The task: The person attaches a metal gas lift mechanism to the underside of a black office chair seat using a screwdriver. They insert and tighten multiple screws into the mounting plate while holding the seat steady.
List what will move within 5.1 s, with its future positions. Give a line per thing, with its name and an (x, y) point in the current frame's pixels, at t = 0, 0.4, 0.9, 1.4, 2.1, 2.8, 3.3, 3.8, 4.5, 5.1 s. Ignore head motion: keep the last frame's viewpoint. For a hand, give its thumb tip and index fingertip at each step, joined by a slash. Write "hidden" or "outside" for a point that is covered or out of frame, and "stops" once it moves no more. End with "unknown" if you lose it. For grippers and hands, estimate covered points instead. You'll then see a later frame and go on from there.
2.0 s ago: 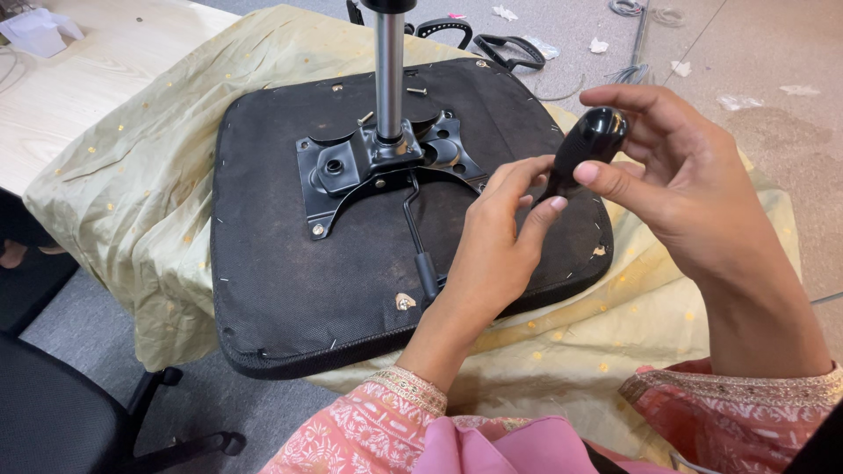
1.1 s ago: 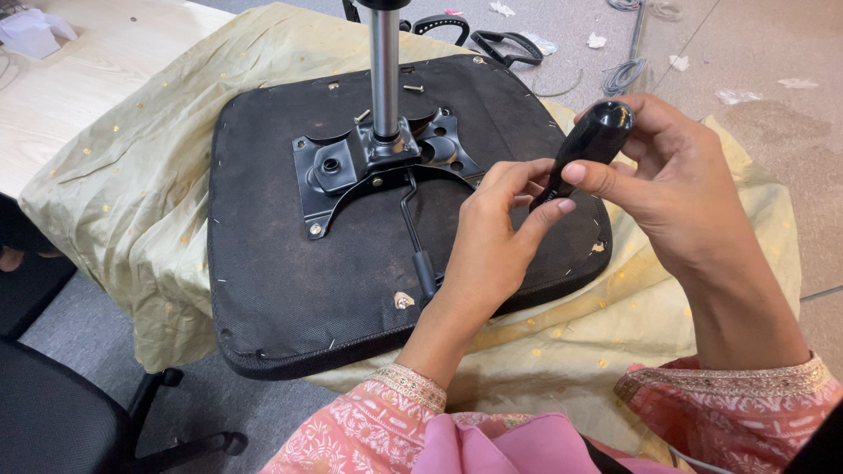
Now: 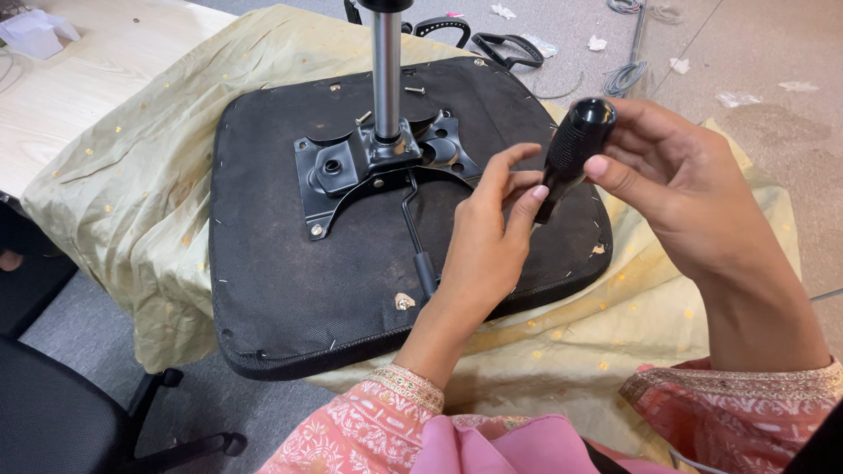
black-handled screwdriver: (572, 150) (581, 152) (583, 152) (570, 149) (570, 150) (566, 153) (577, 151) (579, 157) (576, 166) (573, 171)
left hand: (542, 188)/(540, 154) (560, 200)/(551, 167) (565, 204)/(552, 171) (546, 188)/(542, 158) (541, 187)/(545, 164) (539, 187)/(540, 165) (551, 190)/(544, 162) (572, 201)/(555, 167) (580, 214)/(550, 164) (575, 216)/(548, 174)
right hand: (588, 166)/(582, 112) (572, 169)/(586, 110) (572, 179)/(584, 105) (588, 164)/(588, 91) (577, 169)/(577, 113) (583, 167)/(579, 106) (595, 159)/(589, 103) (569, 171)/(591, 120) (571, 186)/(583, 137) (577, 189)/(576, 131)

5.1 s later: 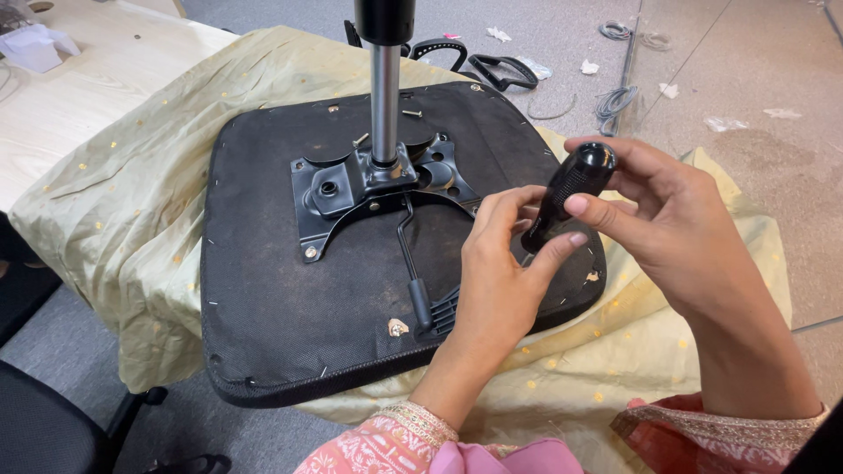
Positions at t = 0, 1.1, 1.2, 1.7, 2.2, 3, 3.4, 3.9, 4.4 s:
left hand: (572, 235)/(545, 194) (545, 215)/(536, 187) (545, 215)/(540, 188) (553, 217)/(537, 187) (564, 231)/(539, 182) (550, 213)/(529, 179) (570, 226)/(552, 180) (547, 211)/(534, 175) (555, 218)/(531, 185)
right hand: (574, 208)/(571, 152) (577, 201)/(571, 144) (573, 197)/(569, 143) (582, 197)/(585, 136) (561, 211)/(581, 153) (578, 206)/(577, 146) (567, 211)/(575, 166) (564, 208)/(562, 158) (572, 215)/(563, 156)

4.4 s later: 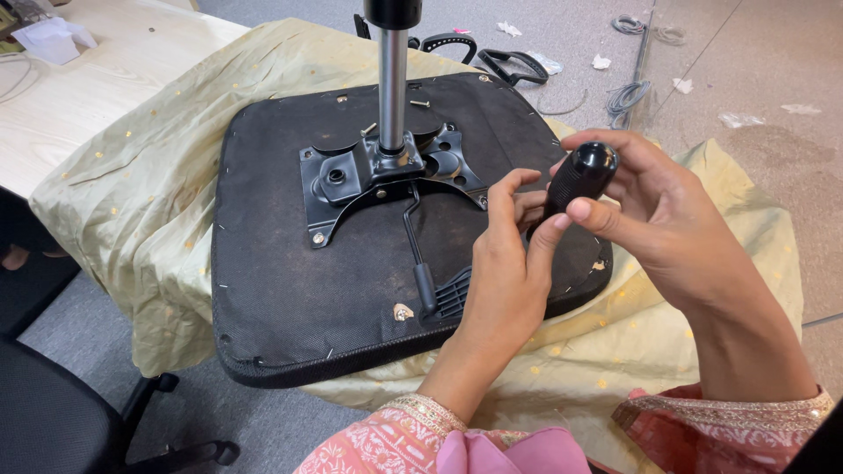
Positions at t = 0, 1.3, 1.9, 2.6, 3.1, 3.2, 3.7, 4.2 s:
black-handled screwdriver: (576, 183) (569, 185) (568, 182) (562, 187) (556, 183) (559, 186) (556, 180) (575, 189)
left hand: (560, 214)/(536, 180) (578, 228)/(557, 175) (566, 221)/(548, 183) (567, 220)/(549, 179) (550, 210)/(538, 178) (563, 219)/(544, 181) (544, 209)/(534, 182) (567, 218)/(545, 189)

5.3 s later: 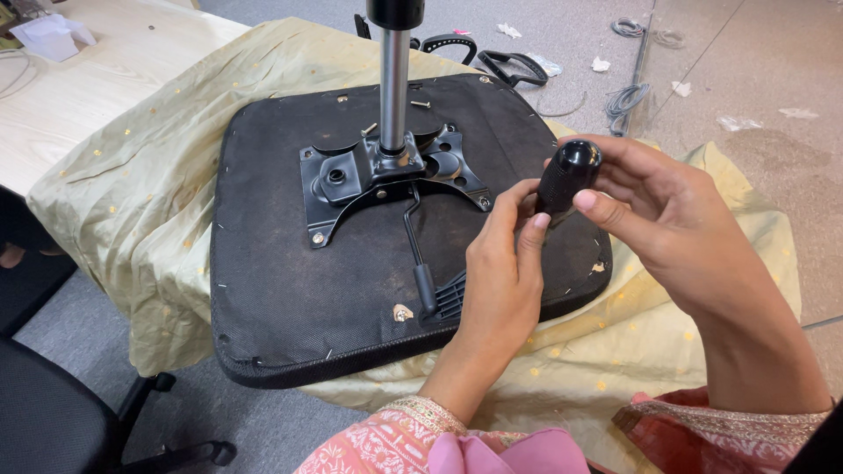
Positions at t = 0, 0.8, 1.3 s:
black-handled screwdriver: (564, 182) (563, 183) (582, 188)
left hand: (543, 212)/(538, 182) (549, 215)/(539, 181) (564, 218)/(551, 189)

